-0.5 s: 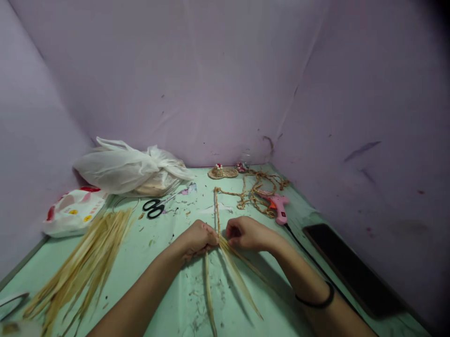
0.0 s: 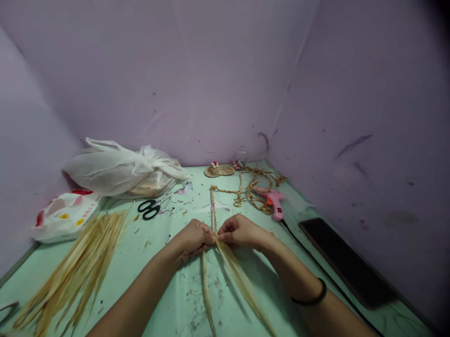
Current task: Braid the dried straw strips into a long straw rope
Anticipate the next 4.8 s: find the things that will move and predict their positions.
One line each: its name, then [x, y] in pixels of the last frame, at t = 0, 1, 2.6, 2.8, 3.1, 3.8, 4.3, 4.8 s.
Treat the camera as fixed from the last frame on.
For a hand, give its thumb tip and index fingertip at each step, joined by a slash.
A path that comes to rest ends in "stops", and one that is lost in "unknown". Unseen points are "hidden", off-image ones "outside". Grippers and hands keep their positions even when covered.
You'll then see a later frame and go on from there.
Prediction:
long dried straw strip: [243, 283] [249, 283] [210, 309] [212, 304] [214, 296] [204, 299] [203, 297] [197, 299]
left hand: [215, 241]/[212, 245] [213, 243]/[213, 248] [221, 251]/[219, 256] [230, 269]/[232, 262] [214, 227]/[215, 225] [215, 250]/[218, 253] [217, 247]/[218, 249] [218, 246]/[217, 250]
right hand: [220, 239]/[219, 242] [223, 240]/[222, 245] [223, 244]/[223, 242] [220, 243]/[222, 243] [221, 243]/[223, 244] [227, 244]/[224, 245] [223, 258]/[223, 260] [221, 246]/[222, 246]

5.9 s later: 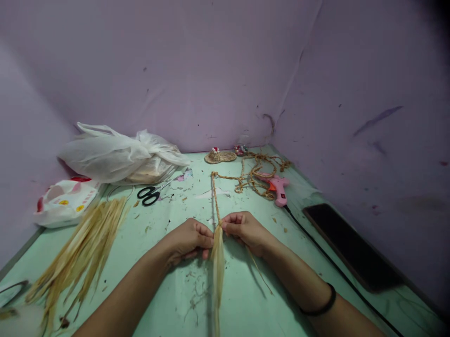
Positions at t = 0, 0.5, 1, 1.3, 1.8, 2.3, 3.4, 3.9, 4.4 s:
long dried straw strip: [216, 281] [210, 283] [213, 283] [214, 283] [239, 295] [225, 285] [220, 282] [191, 284] [189, 280]
left hand: [215, 244]/[217, 250] [219, 230]/[209, 244] [214, 240]/[215, 244] [216, 243]/[215, 248] [216, 253]/[214, 259] [218, 234]/[209, 245] [221, 227]/[219, 238] [215, 237]/[214, 237] [219, 233]/[210, 241]

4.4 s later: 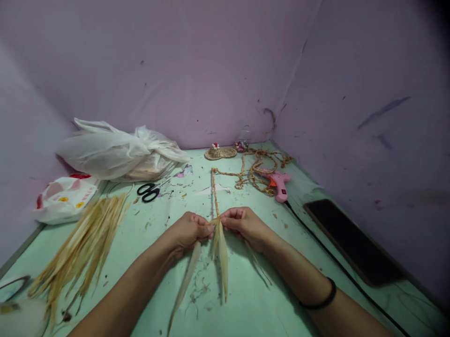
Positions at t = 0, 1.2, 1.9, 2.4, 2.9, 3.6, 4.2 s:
long dried straw strip: [188, 275] [197, 267] [194, 272] [184, 269] [191, 274] [194, 274] [222, 281]
left hand: [219, 228]/[209, 236] [219, 223]/[209, 229] [214, 213]/[214, 236] [216, 221]/[209, 233] [221, 225]/[211, 238] [220, 225]/[214, 234] [230, 224]/[218, 232]

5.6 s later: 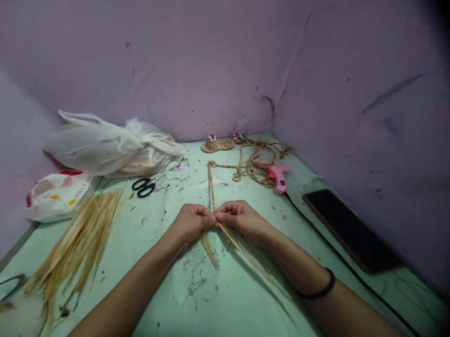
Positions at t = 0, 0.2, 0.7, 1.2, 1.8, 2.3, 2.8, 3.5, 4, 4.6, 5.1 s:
long dried straw strip: [252, 259] [261, 255] [260, 254] [259, 253] [271, 246] [281, 240] [211, 273] hidden hidden hidden [190, 281]
left hand: [217, 220]/[213, 224] [219, 222]/[216, 223] [219, 216]/[215, 224] [221, 213]/[218, 224] [216, 223]/[212, 231] [217, 225]/[218, 228] [217, 225]/[215, 229] [217, 246]/[221, 243] [219, 225]/[217, 232] [211, 230]/[211, 231] [215, 229]/[213, 232]
right hand: [214, 217]/[216, 219] [214, 218]/[217, 216] [217, 222]/[218, 217] [218, 224]/[218, 218] [224, 223]/[223, 226] [221, 238]/[216, 239] [217, 216]/[214, 225] [214, 223]/[212, 228] [212, 222]/[214, 230] [215, 236]/[217, 247] [218, 223]/[218, 230]

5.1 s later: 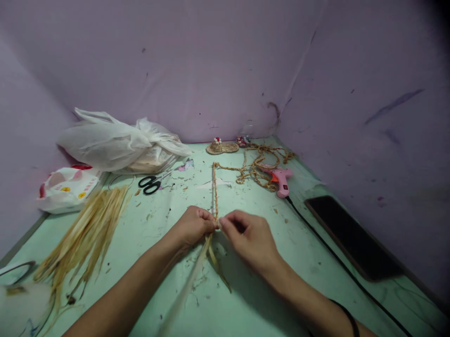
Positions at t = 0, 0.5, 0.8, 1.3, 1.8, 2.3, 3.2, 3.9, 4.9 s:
braided straw rope: [216, 201] [216, 201] [216, 202] [218, 203] [217, 205] [217, 209] [217, 211] [218, 209] [217, 203]
long dried straw strip: [194, 276] [194, 279] [197, 281] [191, 293] [196, 288] [193, 289] [193, 288] [193, 288] [196, 281]
left hand: [219, 228]/[217, 230] [215, 230]/[217, 236] [213, 229]/[210, 239] [219, 223]/[218, 232] [221, 232]/[219, 237] [220, 231]/[222, 236] [224, 235]/[220, 240] [218, 235]/[218, 241] [226, 231]/[220, 237]
right hand: [222, 222]/[221, 229] [216, 222]/[219, 230] [218, 226]/[220, 230] [217, 224]/[221, 228] [221, 230]/[221, 230] [222, 234]/[224, 231] [221, 238]/[223, 229] [225, 236]/[223, 238] [220, 228]/[219, 229]

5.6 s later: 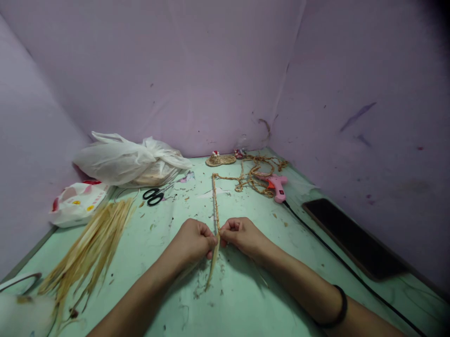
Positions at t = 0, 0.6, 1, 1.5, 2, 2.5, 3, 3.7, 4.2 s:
long dried straw strip: [232, 283] [261, 281] hidden hidden hidden [257, 287] [250, 288] [261, 288] hidden
left hand: [215, 243]/[215, 249] [215, 230]/[216, 237] [218, 240]/[216, 243] [217, 241]/[213, 242] [218, 241]/[217, 241] [218, 242]/[218, 245] [221, 255]/[221, 264] [218, 244]/[217, 244] [216, 246]/[219, 249]
right hand: [222, 237]/[221, 239] [221, 236]/[224, 239] [221, 237]/[220, 240] [226, 242]/[224, 247] [221, 253]/[223, 261] [220, 239]/[222, 242] [218, 239]/[221, 240] [223, 243]/[221, 242] [221, 260]/[215, 269]

